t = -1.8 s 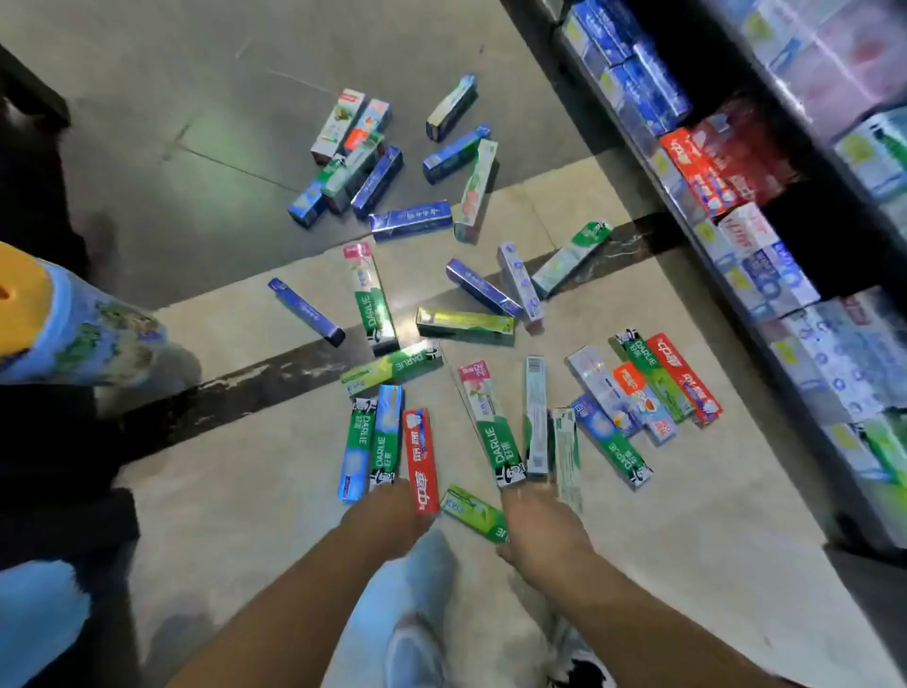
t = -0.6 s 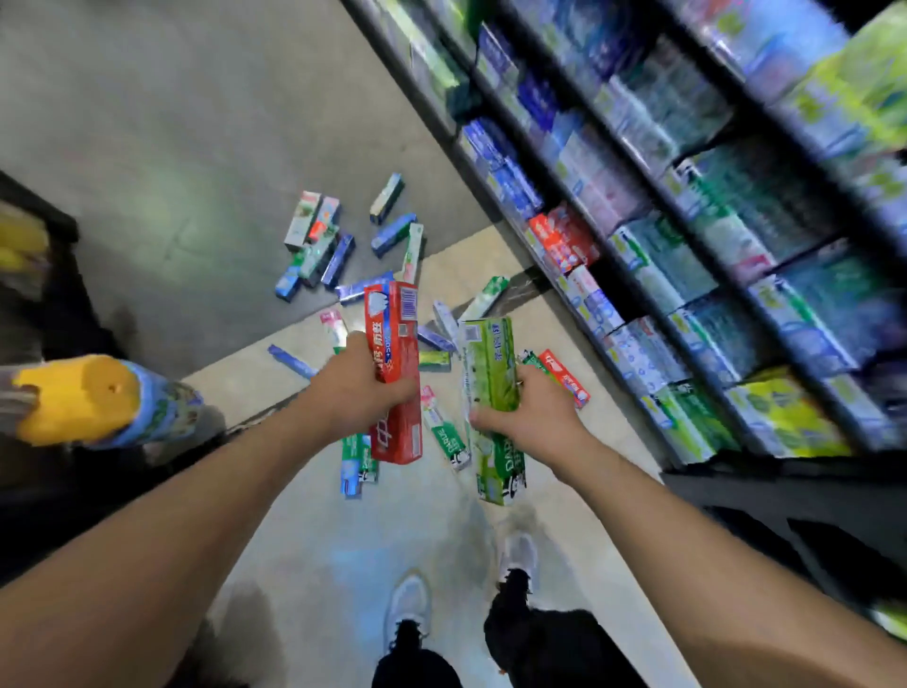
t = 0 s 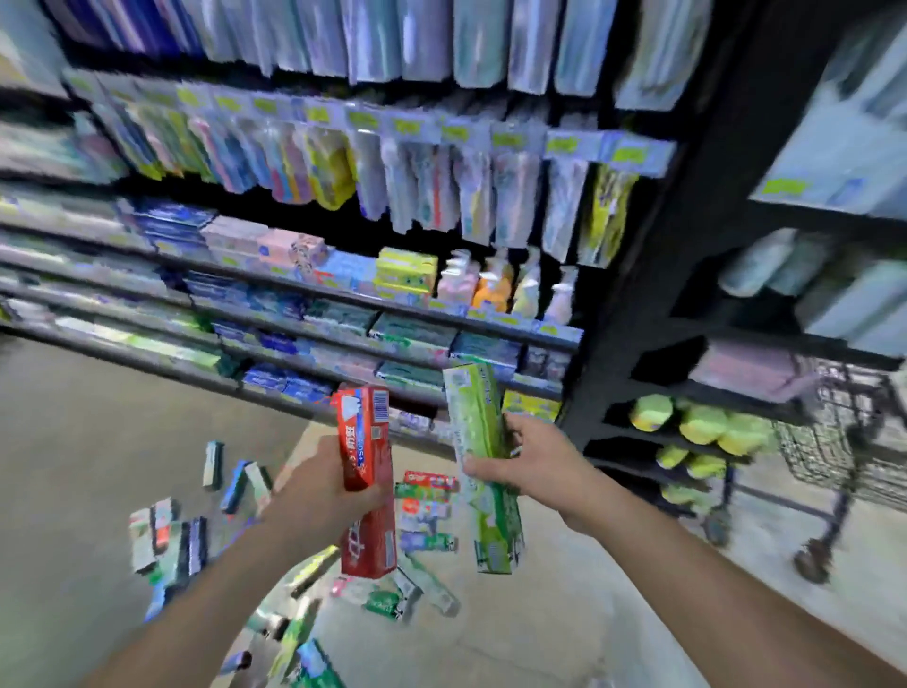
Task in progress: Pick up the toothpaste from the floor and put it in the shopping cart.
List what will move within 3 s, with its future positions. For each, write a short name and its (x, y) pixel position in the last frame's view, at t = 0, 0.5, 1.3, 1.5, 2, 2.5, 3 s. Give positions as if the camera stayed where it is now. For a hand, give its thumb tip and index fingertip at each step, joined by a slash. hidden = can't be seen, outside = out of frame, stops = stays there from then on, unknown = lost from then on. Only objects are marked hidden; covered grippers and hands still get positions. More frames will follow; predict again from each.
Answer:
red toothpaste box: (366, 479) (834, 478) outside outside outside (826, 440) (810, 451)
lime green Darlie toothpaste box: (485, 468) outside outside outside outside (879, 441) (839, 454)
left hand: (402, 488)/(365, 457) (881, 501)/(838, 454) outside outside outside (853, 447)/(815, 428) (826, 457)/(796, 441)
right hand: (457, 465)/(473, 439) outside outside outside outside (867, 437)/(881, 437) (841, 456)/(846, 452)

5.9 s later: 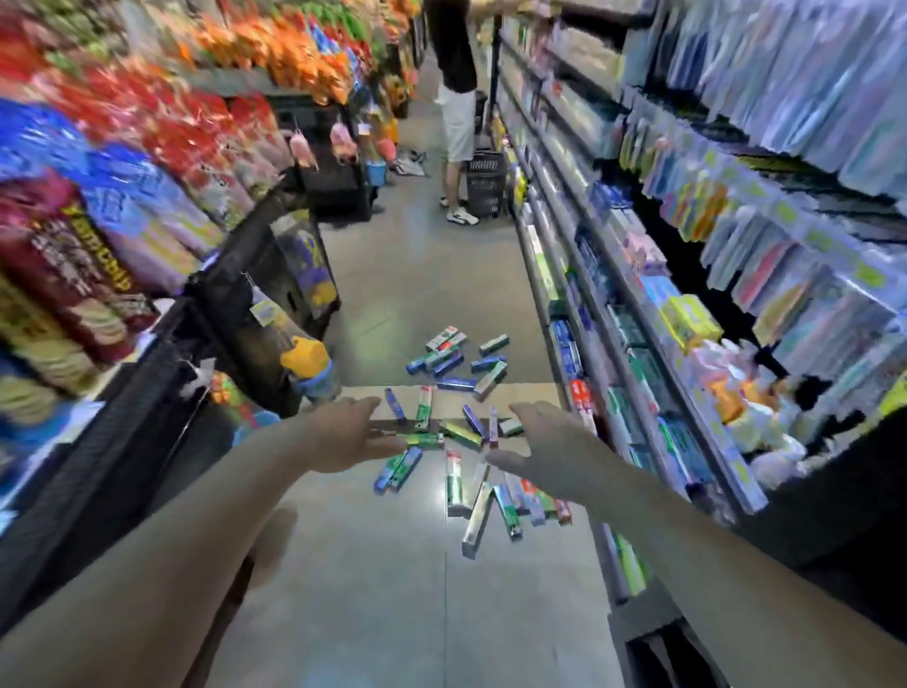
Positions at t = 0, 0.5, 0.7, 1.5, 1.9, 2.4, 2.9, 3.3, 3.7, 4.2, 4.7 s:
blue and green Darlie toothpaste box: (388, 472) (388, 472) (388, 472) (388, 472) (388, 472) (388, 472) (389, 471) (389, 473) (385, 455) (394, 333) (406, 235)
pink and green Darlie toothpaste box: (453, 484) (453, 484) (453, 484) (453, 484) (453, 484) (453, 484) (456, 478) (454, 462) (452, 450) (453, 344) (473, 269)
left hand: (418, 443)/(373, 413) (417, 363)/(386, 346) (404, 347)/(373, 332) (346, 338)/(343, 334) (371, 401)/(365, 399) (382, 452)/(378, 446) (390, 461)/(384, 461) (397, 474)/(389, 463) (392, 457)/(384, 445) (400, 333)/(393, 322) (408, 238)/(406, 231)
right hand: (486, 452)/(513, 415) (455, 354)/(468, 324) (439, 341)/(452, 316) (387, 340)/(409, 334) (420, 395)/(446, 395) (433, 467)/(453, 465) (443, 474)/(461, 470) (442, 462)/(457, 456) (439, 450)/(457, 444) (436, 338)/(459, 338) (450, 256)/(482, 259)

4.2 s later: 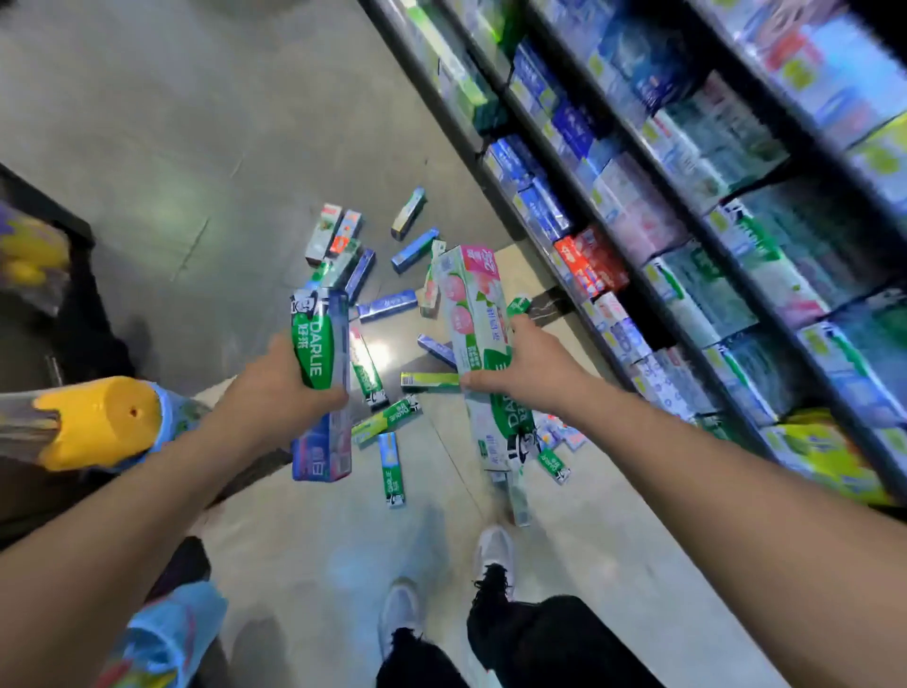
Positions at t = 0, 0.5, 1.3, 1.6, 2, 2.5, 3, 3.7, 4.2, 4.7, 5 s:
blue and green Darlie toothpaste box: (322, 384) (309, 118) hidden hidden hidden hidden hidden outside outside outside outside
pink and green Darlie toothpaste box: (485, 357) outside hidden hidden hidden hidden hidden outside outside outside outside
left hand: (345, 390)/(304, 361) (397, 191)/(305, 98) unknown
right hand: (457, 378)/(494, 338) (878, 287)/outside unknown

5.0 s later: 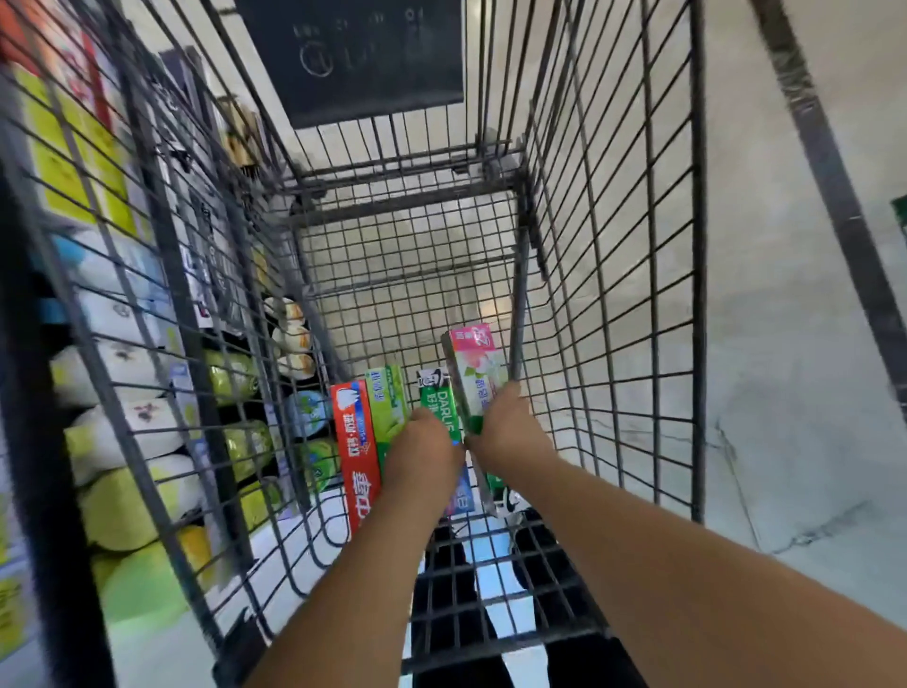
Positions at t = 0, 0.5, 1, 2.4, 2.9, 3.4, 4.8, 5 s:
left hand: (455, 444)/(414, 415) (407, 438)/(370, 428) unknown
right hand: (471, 437)/(497, 405) (499, 455)/(519, 433) unknown

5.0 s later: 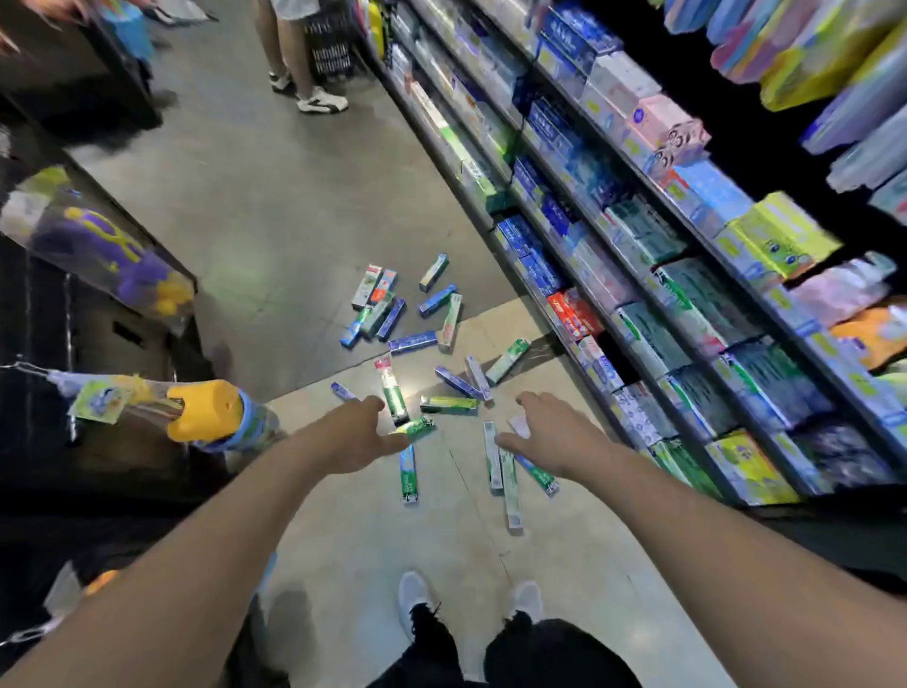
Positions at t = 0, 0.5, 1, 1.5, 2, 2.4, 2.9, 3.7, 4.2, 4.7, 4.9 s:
blue and green Darlie toothpaste box: (408, 474) (408, 474) (408, 474) (408, 474) (409, 474) (408, 474) (443, 415) (491, 314) (599, 335) outside outside
pink and green Darlie toothpaste box: (510, 491) (510, 491) (510, 491) (516, 493) (522, 460) (514, 455) (508, 431) (609, 350) (749, 471) outside outside
left hand: (410, 436)/(382, 412) (440, 439)/(416, 418) (431, 463)/(415, 451) (428, 463)/(415, 458) (419, 465)/(401, 461) (419, 473)/(401, 464) (452, 415)/(441, 405) (521, 316)/(494, 289) (643, 347)/(595, 308) outside outside
right hand: (495, 436)/(520, 401) (509, 444)/(530, 435) (495, 470)/(515, 463) (503, 498)/(516, 488) (512, 466)/(517, 460) (501, 461)/(505, 455) (501, 440)/(506, 432) (600, 350)/(608, 343) (750, 465)/(757, 459) outside outside

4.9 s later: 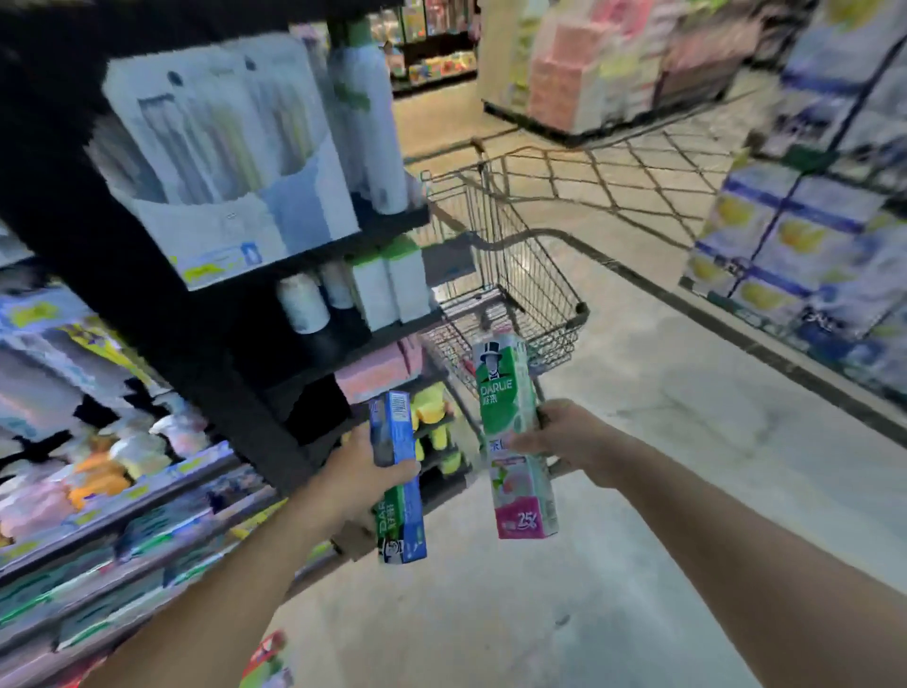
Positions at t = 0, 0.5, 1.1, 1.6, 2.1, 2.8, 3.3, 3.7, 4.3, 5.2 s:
blue and green Darlie toothpaste box: (398, 478) (526, 347) (545, 261) (548, 229) (507, 257) (505, 327) (505, 337) (508, 351) stops
pink and green Darlie toothpaste box: (514, 437) (624, 349) (613, 259) (600, 228) (539, 258) (535, 334) (533, 344) (533, 341) stops
left hand: (423, 463)/(387, 452) (543, 344)/(517, 335) (559, 259)/(541, 259) (557, 232)/(538, 234) (515, 257)/(496, 263) (510, 321)/(492, 331) (513, 330)/(491, 338) (518, 345)/(489, 349) (493, 304)/(478, 315) (519, 195)/(472, 209)
right hand: (506, 445)/(511, 436) (614, 347)/(621, 348) (604, 255)/(609, 262) (594, 229)/(599, 232) (535, 256)/(541, 253) (533, 334)/(537, 331) (540, 338)/(538, 340) (534, 334)/(535, 335) (518, 292)/(521, 295) (539, 183)/(521, 176)

